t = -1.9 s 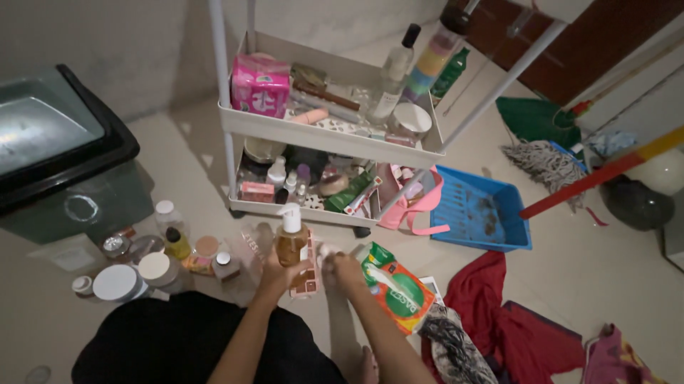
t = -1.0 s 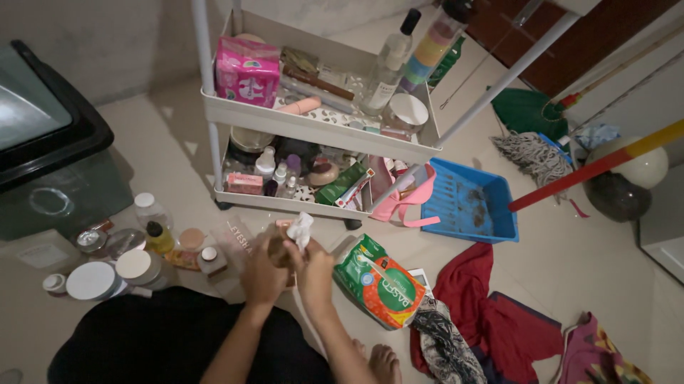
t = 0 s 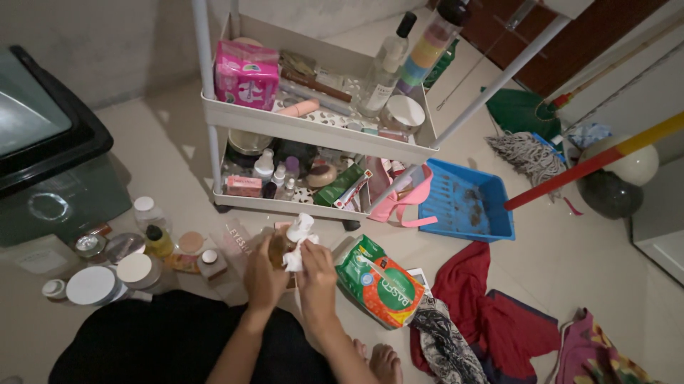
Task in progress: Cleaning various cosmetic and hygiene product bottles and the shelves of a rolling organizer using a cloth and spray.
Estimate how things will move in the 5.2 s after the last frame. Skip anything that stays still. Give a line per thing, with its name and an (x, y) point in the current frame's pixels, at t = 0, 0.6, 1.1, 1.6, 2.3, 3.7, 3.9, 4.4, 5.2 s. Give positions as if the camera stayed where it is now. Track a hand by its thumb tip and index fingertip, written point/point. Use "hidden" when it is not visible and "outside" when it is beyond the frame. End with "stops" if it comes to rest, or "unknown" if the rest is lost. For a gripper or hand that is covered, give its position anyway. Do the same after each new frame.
amber pump bottle: (284, 246) (276, 248) (302, 276) (296, 283) (293, 262) (269, 262) (283, 252) stops
small crumpled white wipe: (296, 254) (272, 241) (348, 221) (340, 242) (336, 220) (261, 241) (308, 202) (269, 232) (326, 251)
left hand: (290, 255)/(272, 235) (277, 255)/(272, 245) (305, 298)/(312, 259) (301, 300)/(312, 272) (303, 278)/(298, 248) (278, 253)/(270, 239) (296, 267)/(290, 244) (297, 269)/(290, 246) (300, 264)/(288, 233)
right hand: (300, 268)/(301, 244) (284, 248)/(279, 226) (350, 232)/(346, 233) (306, 255)/(312, 240) (314, 229)/(316, 230) (276, 247)/(276, 217) (304, 223)/(301, 215) (282, 219)/(284, 206) (349, 252)/(346, 243)

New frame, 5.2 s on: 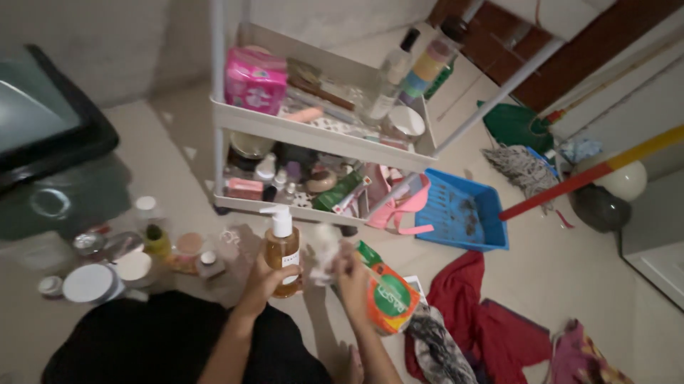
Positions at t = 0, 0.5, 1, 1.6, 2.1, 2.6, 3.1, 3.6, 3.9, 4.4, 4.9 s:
amber pump bottle: (282, 256) (325, 256) (317, 253) (234, 239) (251, 235) (253, 235) (278, 234) (334, 269) (332, 272) (317, 268) (300, 265)
small crumpled white wipe: (324, 254) (335, 291) (320, 308) stops
large white tissue sheet: hidden hidden hidden hidden hidden hidden hidden hidden (411, 246) (326, 225) (307, 213)
pink eyeshadow palette: (286, 246) (286, 246) (286, 246) (286, 246) (289, 252) (281, 243) (245, 254) stops
clear lettered eyeshadow cover: (235, 250) (235, 250) (235, 250) (263, 250) (289, 250) (281, 241) (246, 253) stops
left hand: (298, 267)/(287, 235) (329, 258)/(324, 249) (325, 260)/(322, 249) (266, 247)/(231, 233) (275, 245)/(245, 230) (276, 242)/(250, 231) (295, 251)/(266, 225) (345, 283)/(338, 262) (341, 292)/(334, 259) (323, 286)/(299, 251) (307, 275)/(289, 254)
right hand: (346, 256)/(344, 246) (339, 277)/(332, 266) (366, 281)/(362, 274) (235, 271)/(248, 239) (277, 281)/(299, 251) (273, 264)/(282, 242) (339, 266)/(342, 254) (371, 261)/(372, 255) (430, 225)/(430, 224) (338, 242)/(342, 234) (322, 230)/(325, 232)

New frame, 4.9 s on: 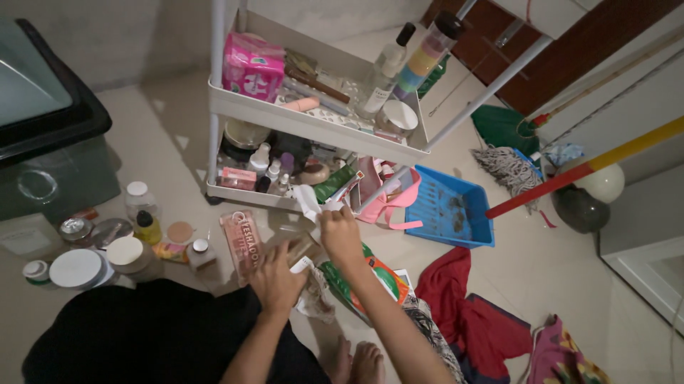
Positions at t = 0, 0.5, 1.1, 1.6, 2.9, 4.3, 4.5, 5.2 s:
amber pump bottle: (300, 254) (298, 249) (295, 253) (306, 280) (293, 245) (275, 255) (270, 248) (273, 236)
large white tissue sheet: (308, 203) (337, 206) (316, 208) (282, 235) (351, 229) (296, 233) (285, 228) (300, 240)
left hand: (307, 265)/(289, 243) (311, 269)/(299, 243) (312, 265)/(298, 241) (307, 298)/(325, 278) (305, 264)/(292, 238) (272, 242)/(276, 238) (262, 244)/(268, 236) (286, 248)/(271, 239)
right hand: (322, 220)/(325, 222) (371, 185)/(358, 179) (311, 223)/(318, 233) (325, 231)/(313, 227) (353, 242)/(361, 228) (290, 234)/(289, 236) (268, 233)/(284, 230) (287, 262)/(282, 257)

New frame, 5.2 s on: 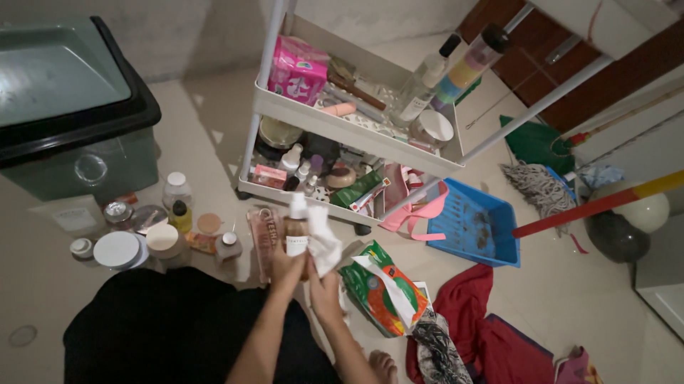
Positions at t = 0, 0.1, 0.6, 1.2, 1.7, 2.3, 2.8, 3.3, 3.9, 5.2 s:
amber pump bottle: (297, 235) (301, 234) (297, 231) (289, 234) (312, 244) (300, 238) (308, 243) (300, 232) (293, 232) (310, 249)
large white tissue sheet: (323, 241) (333, 235) (312, 253) (311, 250) (335, 245) (339, 253) (333, 269) (337, 242) (319, 236) (339, 226)
left hand: (309, 247)/(295, 238) (312, 248)/(303, 237) (288, 233)/(308, 231) (277, 228)/(295, 223) (328, 252)/(310, 231) (317, 243)/(303, 228) (313, 242)/(312, 231) (303, 233)/(307, 223) (279, 228)/(295, 228) (317, 245)/(310, 239)
right hand: (309, 261)/(305, 255) (319, 264)/(312, 254) (308, 283)/(313, 259) (314, 255)/(304, 257) (329, 252)/(320, 246) (333, 265)/(323, 275) (332, 257)/(317, 251) (312, 267)/(328, 255) (309, 253)/(311, 244) (335, 230)/(334, 239)

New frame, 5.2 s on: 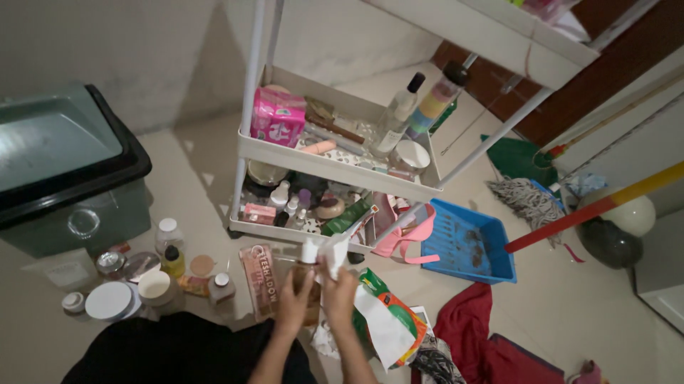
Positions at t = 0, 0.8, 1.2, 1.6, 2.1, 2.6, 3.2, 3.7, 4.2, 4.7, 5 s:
amber pump bottle: (307, 279) (407, 116) (383, 129) (379, 102) (380, 106) (384, 108) (383, 109) (383, 104) (383, 116) stops
large white tissue sheet: (333, 254) (318, 286) stops
left hand: (313, 275)/(306, 269) (411, 141)/(389, 98) (386, 154)/(379, 126) (388, 115)/(374, 103) (389, 120)/(374, 101) (387, 133)/(378, 107) (389, 123)/(365, 78) (388, 121)/(365, 81) (357, 133)/(352, 129) (283, 258)/(282, 258) (289, 259)/(287, 246)
right hand: (329, 259)/(329, 268) (416, 106)/(423, 89) (428, 122)/(433, 97) (394, 129)/(416, 114) (400, 125)/(428, 107) (400, 126)/(426, 108) (398, 129)/(426, 110) (399, 127)/(427, 106) (384, 183)/(395, 172) (305, 232)/(306, 215) (313, 208)/(320, 204)

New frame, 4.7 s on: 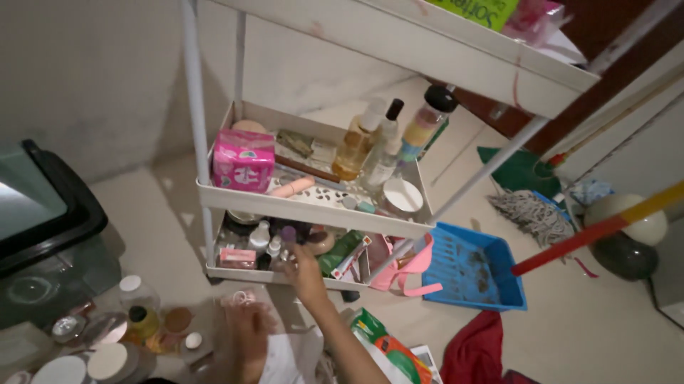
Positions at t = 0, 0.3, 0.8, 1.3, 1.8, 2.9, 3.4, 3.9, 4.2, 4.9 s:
large white tissue sheet: (291, 358) (291, 358) (291, 358) (291, 358) (291, 358) (291, 358) (291, 358) (291, 358) (291, 358) outside
small white spray bottle: (274, 247) (274, 247) (274, 247) (274, 247) (282, 244) (258, 317) (252, 310) (299, 134) (291, 193) (252, 322)
clear bottle with purple cap: (287, 239) (287, 239) (287, 239) hidden hidden (281, 312) (269, 300) (326, 126) (326, 182) (282, 301)
tiny clear bottle with white cap: (284, 259) hidden hidden hidden hidden (298, 314) (310, 297) (386, 159) (385, 171) (373, 181)
left hand: (264, 299)/(263, 299) (273, 296)/(270, 282) (280, 293)/(274, 276) (282, 298)/(276, 282) (282, 295)/(275, 276) (285, 313)/(291, 308) (279, 304)/(271, 302) (332, 147)/(321, 147) (323, 199)/(318, 189) (273, 318)/(268, 298)
right hand: (286, 266)/(287, 248) (295, 238)/(303, 232) (280, 239)/(299, 217) (267, 245)/(281, 238) (290, 236)/(294, 223) (296, 274)/(298, 283) (309, 306)/(310, 301) (378, 162)/(396, 142) (374, 172)/(395, 157) (294, 355)/(295, 336)

